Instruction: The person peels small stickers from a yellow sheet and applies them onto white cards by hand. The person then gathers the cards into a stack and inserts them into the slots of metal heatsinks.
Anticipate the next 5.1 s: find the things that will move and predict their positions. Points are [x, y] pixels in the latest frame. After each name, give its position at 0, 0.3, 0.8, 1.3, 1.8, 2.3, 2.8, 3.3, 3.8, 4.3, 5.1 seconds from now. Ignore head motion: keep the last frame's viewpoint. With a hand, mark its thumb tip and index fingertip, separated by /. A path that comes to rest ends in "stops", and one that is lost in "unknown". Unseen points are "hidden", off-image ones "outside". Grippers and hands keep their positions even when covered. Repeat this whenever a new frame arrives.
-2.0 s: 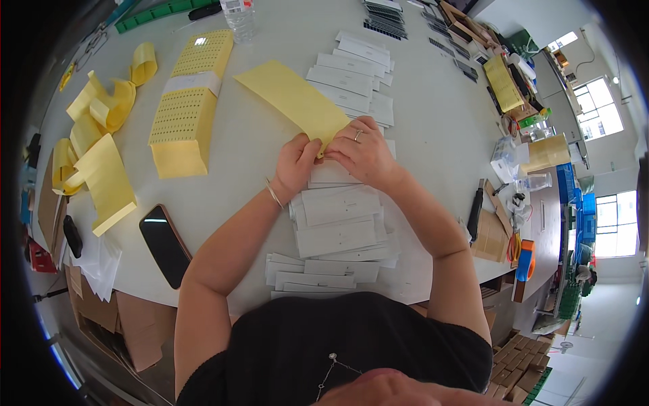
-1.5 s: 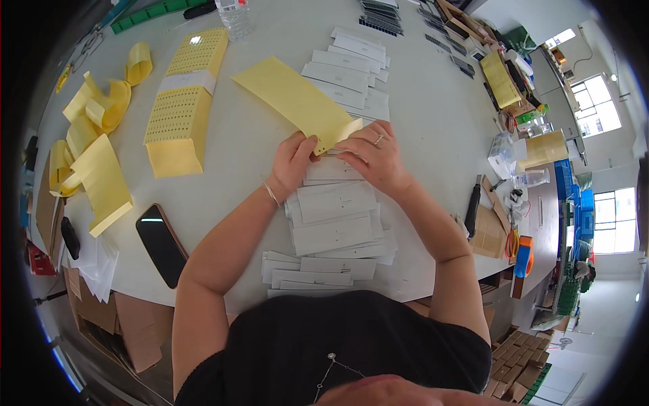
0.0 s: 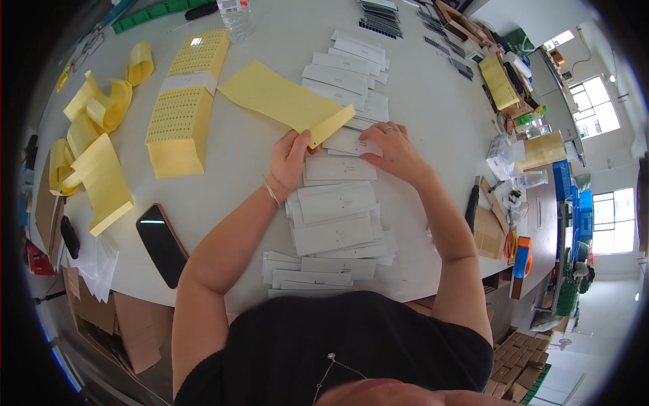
yellow sticker sheet: [286, 101] [288, 103] [288, 101] [292, 97] [290, 98] [289, 100] [288, 101] [287, 102] [287, 100] [308, 114] [341, 120]
white card: [351, 142] [345, 176] [339, 174] [339, 174] [339, 174] [339, 174] [339, 174] hidden hidden hidden hidden
white card: hidden [354, 144] [354, 144] [354, 144] [354, 144] [356, 147] [361, 146] [342, 179] [329, 205] [333, 188] hidden
left hand: [307, 132]/[314, 146] [311, 135]/[314, 148] [314, 142]/[316, 156] [312, 139]/[314, 157] [306, 130]/[312, 151] [306, 129]/[312, 149] [304, 129]/[309, 149] [290, 126]/[300, 140] [291, 127]/[305, 140] [312, 141]/[325, 154] [311, 143]/[296, 101]
right hand: [367, 154]/[366, 140] [359, 186]/[355, 173] [326, 156]/[329, 152] [324, 158]/[328, 153] [374, 137]/[375, 137] [370, 153]/[371, 153] [378, 155]/[379, 141] [355, 174]/[349, 168] [338, 216]/[330, 195] [350, 132]/[355, 111] [365, 126]/[402, 82]

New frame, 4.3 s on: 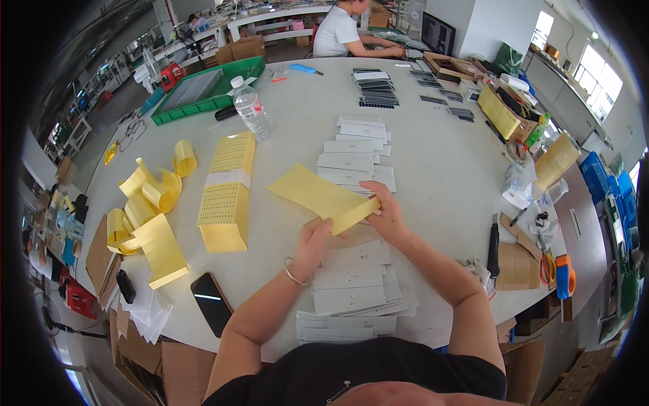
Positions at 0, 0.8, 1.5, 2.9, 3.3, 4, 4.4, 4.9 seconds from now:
yellow sticker sheet: [322, 198] [340, 200] [338, 222] [355, 305] [342, 294] stops
left hand: [327, 219]/[341, 229] [318, 222]/[299, 193] [319, 229]/[312, 203] [313, 277]/[324, 255] [335, 245]/[328, 243] [331, 243]/[328, 239] [341, 233]/[336, 236] [339, 231]/[337, 234]
right hand: [361, 207]/[360, 188] [364, 200]/[387, 155] [357, 227]/[358, 199] [370, 266]/[372, 271] [346, 237]/[347, 240] [346, 239]/[350, 236] [351, 231]/[350, 228] [356, 229]/[358, 227]

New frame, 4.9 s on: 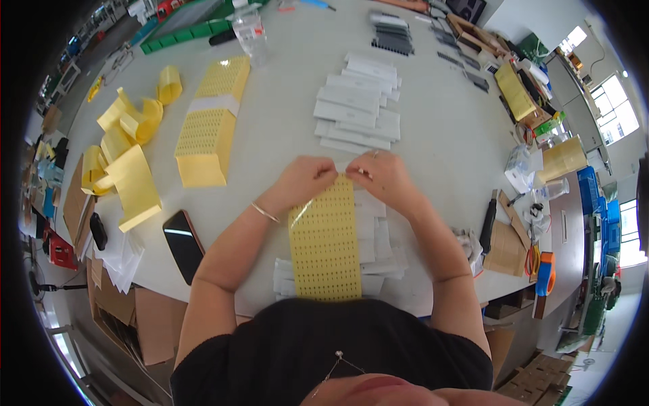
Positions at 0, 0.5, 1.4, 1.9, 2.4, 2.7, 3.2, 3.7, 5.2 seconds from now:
yellow sticker sheet: [324, 241] [327, 244] [329, 241] [336, 238] [347, 235] [352, 234] [349, 223] [347, 223] [373, 215]
left hand: [333, 175]/[329, 177] [335, 180]/[330, 178] [338, 180]/[336, 177] [334, 169]/[328, 170] [341, 163]/[335, 166] [350, 165]/[345, 166] [343, 154]/[342, 155] [342, 155]/[341, 155] [358, 151]/[355, 150]
right hand: [352, 175]/[354, 173] [373, 156]/[375, 156] [374, 182]/[361, 158] [360, 162]/[358, 156] [359, 161]/[361, 158] [359, 115]/[360, 114] [358, 137]/[360, 125] [367, 178]/[363, 166] [372, 155]/[370, 142]

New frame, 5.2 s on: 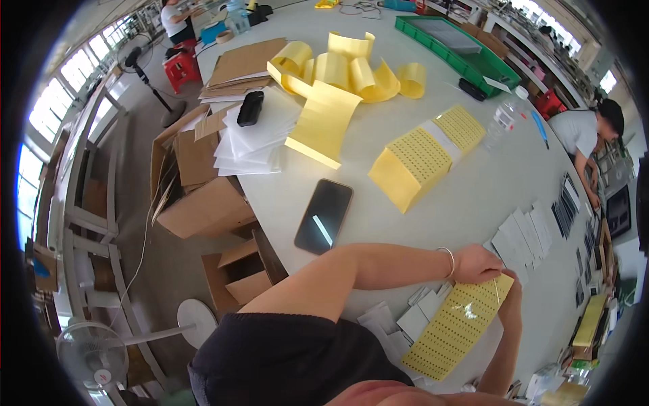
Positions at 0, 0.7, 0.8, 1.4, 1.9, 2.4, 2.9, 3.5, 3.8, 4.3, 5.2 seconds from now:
yellow sticker sheet: [458, 325] [453, 321] [453, 321] [457, 318] [446, 317] [444, 319] [445, 317] [445, 319] [444, 320] stops
left hand: [493, 276]/[492, 273] [488, 269]/[481, 267] [489, 268]/[482, 267] [488, 267]/[481, 266] [480, 264]/[476, 262] [479, 266]/[474, 265] [479, 264]/[474, 265] [481, 267]/[478, 266] [480, 267]/[476, 266] [478, 268]/[472, 268] [479, 273]/[477, 271]
right hand: [492, 284]/[499, 274] [497, 273]/[498, 268] [497, 273]/[498, 271] [514, 266]/[514, 265] [526, 246]/[526, 245] [509, 249]/[509, 249] [505, 253]/[513, 242] [493, 290]/[495, 282] [490, 277]/[490, 277] [514, 268]/[514, 269] [495, 294]/[496, 289]

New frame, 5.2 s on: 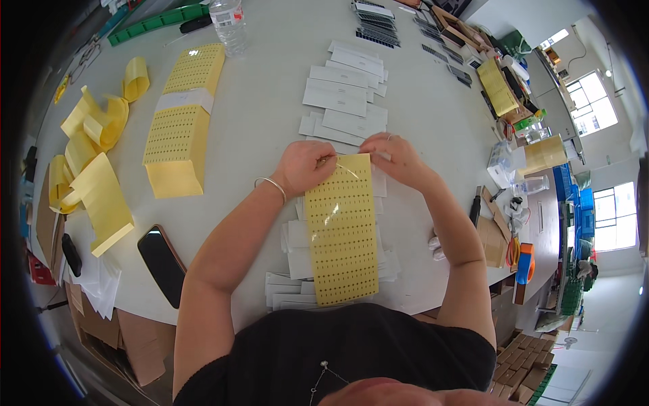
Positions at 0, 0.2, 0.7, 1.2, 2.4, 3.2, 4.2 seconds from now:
yellow sticker sheet: [342, 230] [341, 231] [343, 232] [343, 228] [358, 206] [366, 192] [352, 235]
left hand: [330, 159]/[328, 158] [328, 160]/[325, 160] [329, 161]/[325, 164] [327, 162]/[323, 160] [341, 148]/[338, 149] [340, 148]/[340, 147] [334, 167]/[327, 167]
right hand: [366, 161]/[363, 155] [350, 158]/[348, 151] [370, 120]/[371, 119] [358, 136]/[356, 114] [380, 144]/[377, 123] [373, 135]/[369, 131] [374, 127]/[375, 127]

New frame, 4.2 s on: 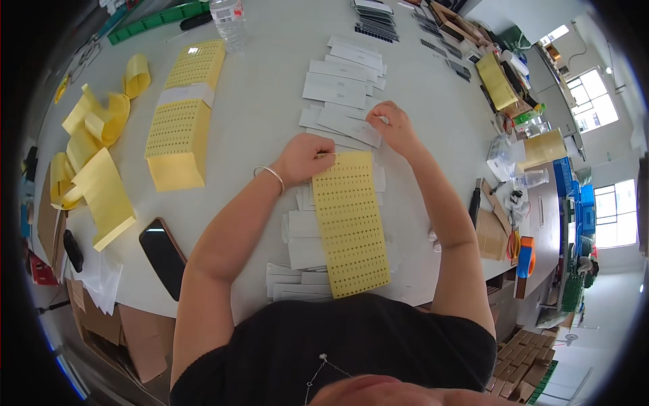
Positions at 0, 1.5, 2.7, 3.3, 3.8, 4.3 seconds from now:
white card: hidden [328, 122] [328, 122] [331, 125] [337, 126] [342, 159]
left hand: [331, 158]/[324, 159] [326, 154]/[322, 155] [327, 155]/[323, 157] [328, 159]/[325, 160] [328, 170]/[319, 170] [330, 169]/[322, 171]
right hand: [371, 119]/[371, 118] [343, 151]/[345, 148] [341, 154]/[342, 150] [348, 132]/[348, 130] [351, 144]/[354, 119] [360, 179]/[353, 165]

